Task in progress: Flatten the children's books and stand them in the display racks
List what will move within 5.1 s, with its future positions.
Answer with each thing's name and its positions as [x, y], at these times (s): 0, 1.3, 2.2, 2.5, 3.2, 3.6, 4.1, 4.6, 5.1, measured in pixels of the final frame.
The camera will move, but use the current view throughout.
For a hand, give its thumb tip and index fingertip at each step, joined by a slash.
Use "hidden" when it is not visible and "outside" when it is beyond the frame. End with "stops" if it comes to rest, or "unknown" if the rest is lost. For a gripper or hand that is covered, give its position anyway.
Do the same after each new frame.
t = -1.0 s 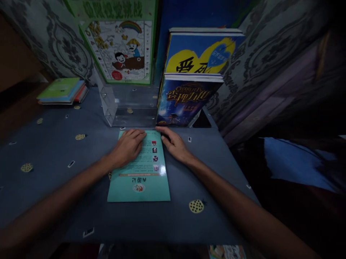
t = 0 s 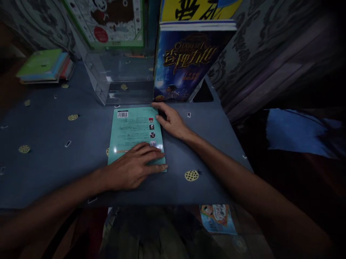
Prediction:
teal Journey to the West children's book: [137, 138] [131, 139] [116, 135] [117, 134] [116, 135] [114, 137] [113, 137] [116, 132] [117, 131]
left hand: [151, 169]/[167, 169] [117, 136]/[124, 130] [146, 141]/[143, 136] [146, 140]/[142, 138] [145, 140]/[141, 138] [131, 139]/[135, 131] [133, 141]/[131, 132] [143, 136]/[142, 131] [143, 133]/[141, 133]
right hand: [155, 117]/[149, 105] [143, 198]/[136, 173] [166, 117]/[158, 122] [165, 116]/[157, 120] [163, 122]/[155, 124] [153, 134]/[147, 132] [155, 124]/[150, 122] [157, 114]/[150, 115] [159, 114]/[151, 117]

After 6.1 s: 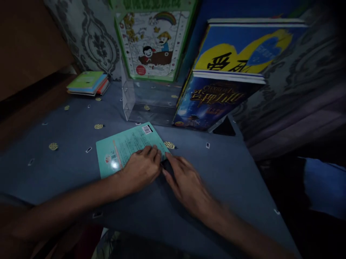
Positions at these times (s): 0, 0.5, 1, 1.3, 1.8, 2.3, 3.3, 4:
teal Journey to the West children's book: [133, 153] [131, 157] [141, 153] [144, 149] [141, 151] stops
left hand: [158, 164]/[160, 154] [126, 148]/[126, 141] [130, 151]/[128, 144] [138, 156]/[135, 149] [152, 182]/[156, 173] [152, 181]/[157, 173] [150, 184]/[155, 172] [151, 179]/[157, 167]
right hand: [164, 169]/[161, 155] [163, 169]/[162, 148] [163, 140]/[160, 127] [162, 138]/[161, 126] [162, 140]/[158, 133] [167, 171]/[156, 164] [164, 192]/[150, 188] [164, 192]/[147, 189]

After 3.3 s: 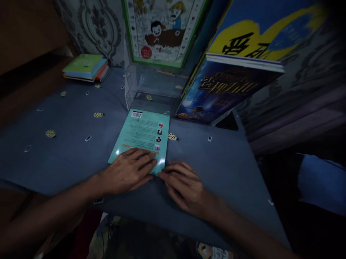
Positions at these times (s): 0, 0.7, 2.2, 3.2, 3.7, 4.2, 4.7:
left hand: [152, 173]/[157, 163] [153, 169]/[159, 157] [155, 125]/[157, 121] [134, 119]/[137, 114] [132, 119]/[137, 115] [129, 127]/[135, 118] [129, 139]/[134, 129]
right hand: [166, 181]/[153, 177] [167, 181]/[149, 178] [162, 153]/[154, 144] [160, 146]/[157, 136] [156, 173]/[150, 159] [156, 177]/[150, 165] [160, 194]/[153, 181]

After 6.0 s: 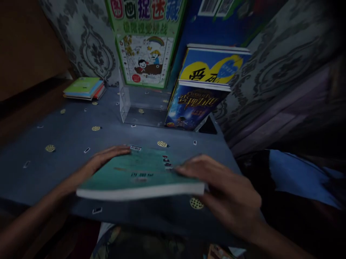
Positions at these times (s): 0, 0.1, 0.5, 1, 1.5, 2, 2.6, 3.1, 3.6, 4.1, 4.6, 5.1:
teal Journey to the West children's book: [144, 171] [148, 153] [157, 128] [154, 160] stops
left hand: [118, 165]/[130, 151] [121, 156]/[130, 144] [129, 121]/[138, 125] [138, 147]/[127, 157] [137, 141]/[140, 138] [137, 141]/[142, 137] [138, 140]/[140, 137] [164, 155]/[170, 149] [166, 193]/[181, 192] [152, 195]/[162, 193] [117, 194]/[129, 188] [116, 194]/[128, 189]
right hand: [183, 181]/[173, 175] [184, 154]/[181, 152] [175, 137]/[173, 140] [167, 153]/[174, 162] [155, 145]/[151, 143] [138, 148]/[140, 132] [167, 142]/[162, 133] [172, 137]/[164, 131] [170, 139]/[164, 131] [163, 147]/[161, 136] [163, 147]/[161, 137] [123, 192]/[116, 174]

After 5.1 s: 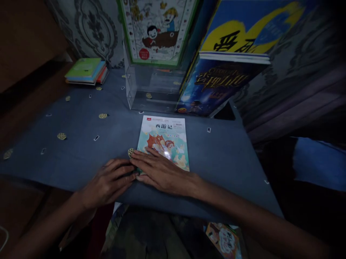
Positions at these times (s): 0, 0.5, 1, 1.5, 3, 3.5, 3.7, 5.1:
teal Journey to the West children's book: [162, 145] [162, 145] [157, 147] [155, 143] [158, 146] [149, 140] [149, 140] [145, 141]
left hand: [129, 180]/[140, 176] [129, 179]/[140, 174] [117, 158]/[130, 153] [176, 155]/[175, 143] [148, 159]/[161, 152] [143, 166]/[153, 157] [148, 166]/[154, 158] [135, 121]/[134, 115]
right hand: [135, 179]/[127, 162] [150, 127]/[145, 119] [178, 124]/[171, 125] [199, 125]/[185, 129] [196, 133]/[188, 138] [179, 118]/[174, 120] [174, 125]/[168, 123] [155, 135]/[162, 119]

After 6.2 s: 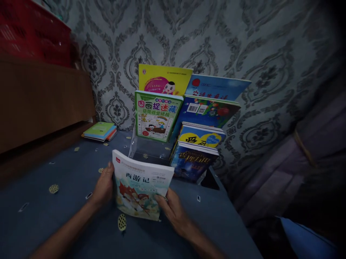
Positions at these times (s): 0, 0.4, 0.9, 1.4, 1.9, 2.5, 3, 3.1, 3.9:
teal Journey to the West children's book: [140, 188] [142, 185] [143, 182] [144, 181] [144, 182] [144, 181] [143, 183] [142, 183] [144, 171]
left hand: [117, 160]/[122, 167] [118, 163]/[127, 170] [121, 165]/[118, 177] [120, 168]/[120, 178] [120, 168]/[121, 178] [121, 169]/[121, 177] [122, 170]/[126, 173] [122, 171]/[127, 173] [129, 161]/[127, 166]
right hand: [155, 193]/[145, 184] [156, 194]/[150, 186] [159, 188]/[152, 181] [158, 195]/[155, 197] [158, 196]/[157, 202] [158, 196]/[157, 204] [159, 196]/[154, 199] [159, 195]/[153, 198] [157, 181]/[156, 183]

